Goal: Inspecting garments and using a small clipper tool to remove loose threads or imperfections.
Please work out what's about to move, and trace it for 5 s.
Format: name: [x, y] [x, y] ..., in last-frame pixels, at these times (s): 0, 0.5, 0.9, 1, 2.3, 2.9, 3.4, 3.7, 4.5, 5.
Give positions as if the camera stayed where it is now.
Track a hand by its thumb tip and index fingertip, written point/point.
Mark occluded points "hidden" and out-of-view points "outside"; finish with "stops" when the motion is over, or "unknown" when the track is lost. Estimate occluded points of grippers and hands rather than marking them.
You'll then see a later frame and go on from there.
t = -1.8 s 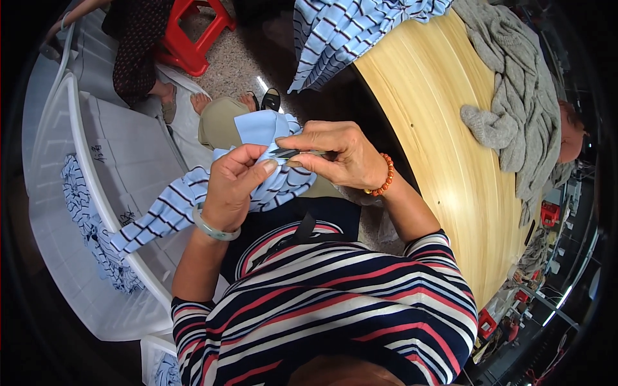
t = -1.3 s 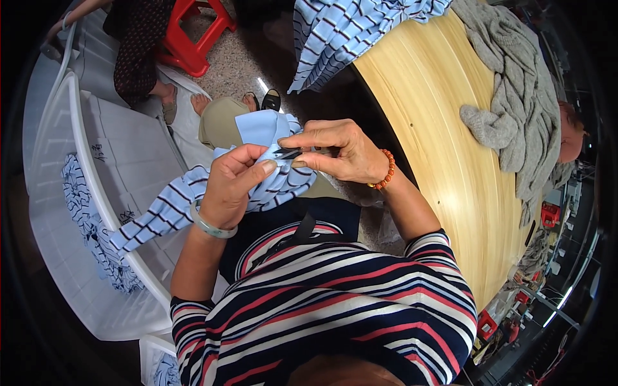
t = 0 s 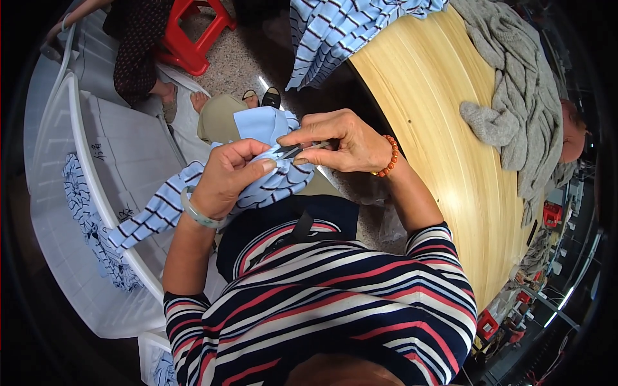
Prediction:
light blue striped shirt: [273, 181] [275, 182] [277, 181] [277, 181] [277, 173] [281, 165] [278, 174] [278, 174] [270, 165] [268, 164]
small black thread clipper: [295, 150] [298, 149] [300, 148] [299, 148] [325, 114] [307, 112] [291, 139] [293, 140] [316, 120] [299, 119]
left hand: [270, 164]/[276, 156] [273, 165]/[278, 157] [273, 164]/[278, 155] [273, 164]/[278, 155] [270, 160]/[279, 144] [263, 145]/[271, 141] [266, 147]/[275, 142] [266, 148]/[275, 143] [245, 164]/[243, 151] [245, 147]/[253, 136]

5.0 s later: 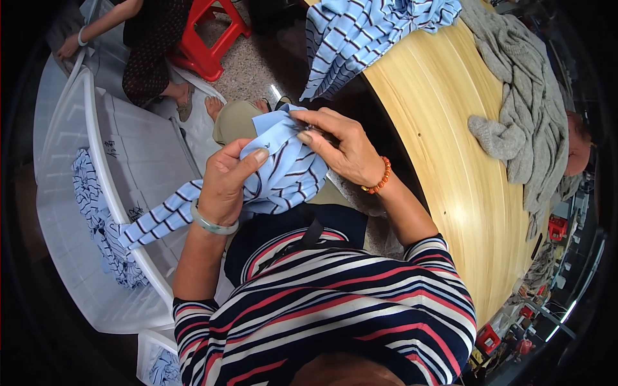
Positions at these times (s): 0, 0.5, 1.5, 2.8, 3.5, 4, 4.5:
small black thread clipper: [315, 129] [288, 145] [294, 137] [324, 125] [280, 132] [280, 135] [305, 127]
left hand: [262, 153]/[270, 144] [264, 152]/[272, 140] [261, 143]/[265, 139] [253, 161]/[260, 146] [253, 138]/[267, 134] [252, 140]/[266, 135] [258, 153]/[264, 143]
right hand: [306, 139]/[297, 115] [293, 155]/[280, 133] [299, 154]/[291, 129] [303, 131]/[303, 128] [285, 145]/[274, 117] [287, 147]/[276, 123] [287, 141]/[285, 134]

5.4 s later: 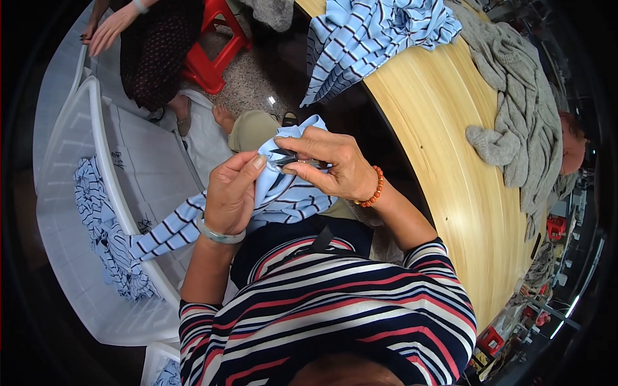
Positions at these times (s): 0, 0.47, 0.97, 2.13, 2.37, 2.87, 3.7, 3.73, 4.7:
light blue striped shirt: [285, 193] [289, 189] [288, 189] [292, 186] [294, 188] [294, 185] [286, 177] [287, 178] [96, 284]
small black thread clipper: [293, 157] [297, 149] [298, 154] [304, 150] [302, 153] [309, 149] [356, 134] [359, 134] hidden
left hand: [257, 159]/[269, 152] [261, 156]/[276, 147] [258, 155]/[271, 147] [270, 153]/[280, 143] [269, 156]/[280, 147] [269, 151]/[279, 145] [273, 181]/[270, 157] [270, 178]/[267, 156] [128, 61]/[121, 43]
right hand: [293, 170]/[282, 140] [300, 158]/[290, 136] [297, 162]/[289, 139] [306, 157]/[298, 134] [309, 158]/[298, 140] [311, 156]/[304, 134] [329, 137]/[326, 129] [330, 135]/[328, 125] outside

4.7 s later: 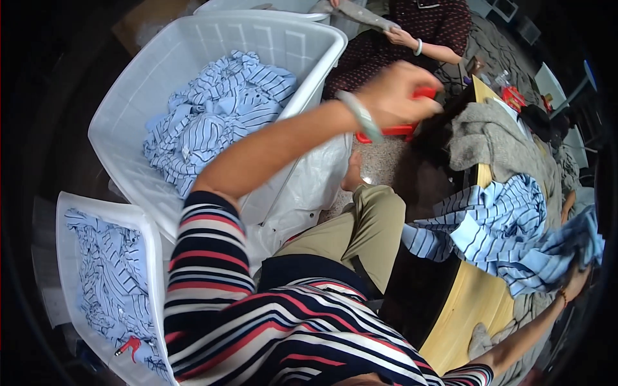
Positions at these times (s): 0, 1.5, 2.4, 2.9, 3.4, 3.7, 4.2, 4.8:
small black thread clipper: hidden [435, 254] [472, 278] [422, 245] [439, 259] [422, 252] [428, 244] [429, 288]
light blue striped shirt: [550, 253] [346, 207] [420, 257] [391, 211] [388, 239] [378, 239] [375, 239] [387, 240]
left hand: [436, 111]/[435, 89] [386, 290]/[398, 280] [378, 230]/[399, 220] [378, 190]/[373, 181] [359, 287]/[370, 286] [359, 210]/[362, 198] [340, 224]/[344, 214] [372, 207]/[372, 201]
right hand: [580, 261]/[591, 262] [411, 258]/[411, 251] [466, 270]/[458, 267] [411, 242]/[410, 236] [431, 247]/[431, 242] [408, 247]/[416, 240] [414, 238]/[419, 234] [414, 284]/[413, 281]

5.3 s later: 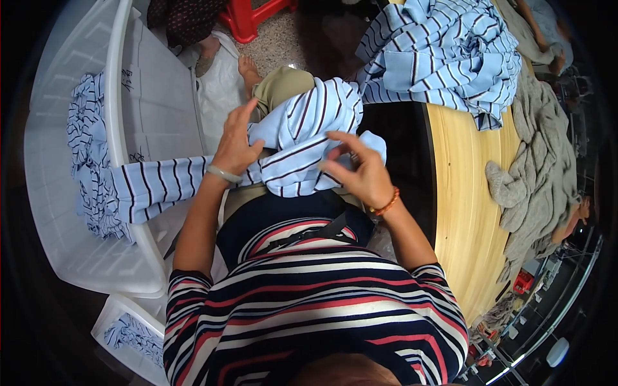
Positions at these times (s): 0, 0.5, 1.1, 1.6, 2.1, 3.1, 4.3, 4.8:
small black thread clipper: [351, 159] [322, 178] [434, 62] [331, 135] [350, 114] [386, 112] [383, 142] [371, 157]
light blue striped shirt: [304, 140] [299, 136] [316, 117] [290, 120] [298, 112] [319, 120] [338, 168] [340, 166]
left hand: [259, 135]/[255, 103] [267, 126]/[270, 114] [197, 91]/[211, 84] [249, 131]/[247, 134] [273, 100]/[269, 78] [237, 83]/[244, 74] [347, 150]/[351, 143] [344, 146]/[351, 143]
right hand: [327, 167]/[332, 136] [317, 182]/[317, 172] [417, 53]/[415, 54] [313, 141]/[319, 111] [339, 111]/[337, 99] [375, 114]/[373, 108] [368, 148]/[362, 147] [370, 169]/[371, 140]

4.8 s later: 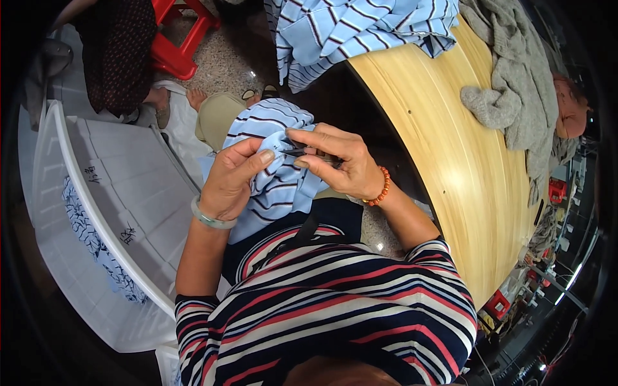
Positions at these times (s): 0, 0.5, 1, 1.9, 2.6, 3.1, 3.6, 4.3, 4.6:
small black thread clipper: [301, 151] [296, 151] [296, 152] [329, 129] [292, 144] [280, 145] [288, 138] [282, 145] [290, 141]
left hand: [269, 153]/[278, 146] [268, 155]/[277, 145] [273, 153]/[281, 144] [254, 167]/[253, 160] [257, 155]/[269, 149] [258, 154]/[268, 151] [258, 152]/[271, 150] [258, 149]/[272, 143] [265, 158]/[272, 152]
right hand: [307, 163]/[292, 135] [300, 162]/[289, 138] [303, 159]/[291, 140] [306, 140]/[310, 134] [297, 156]/[286, 125] [290, 155]/[275, 132] [289, 149]/[277, 127] [292, 153]/[278, 132] [283, 158]/[274, 135]

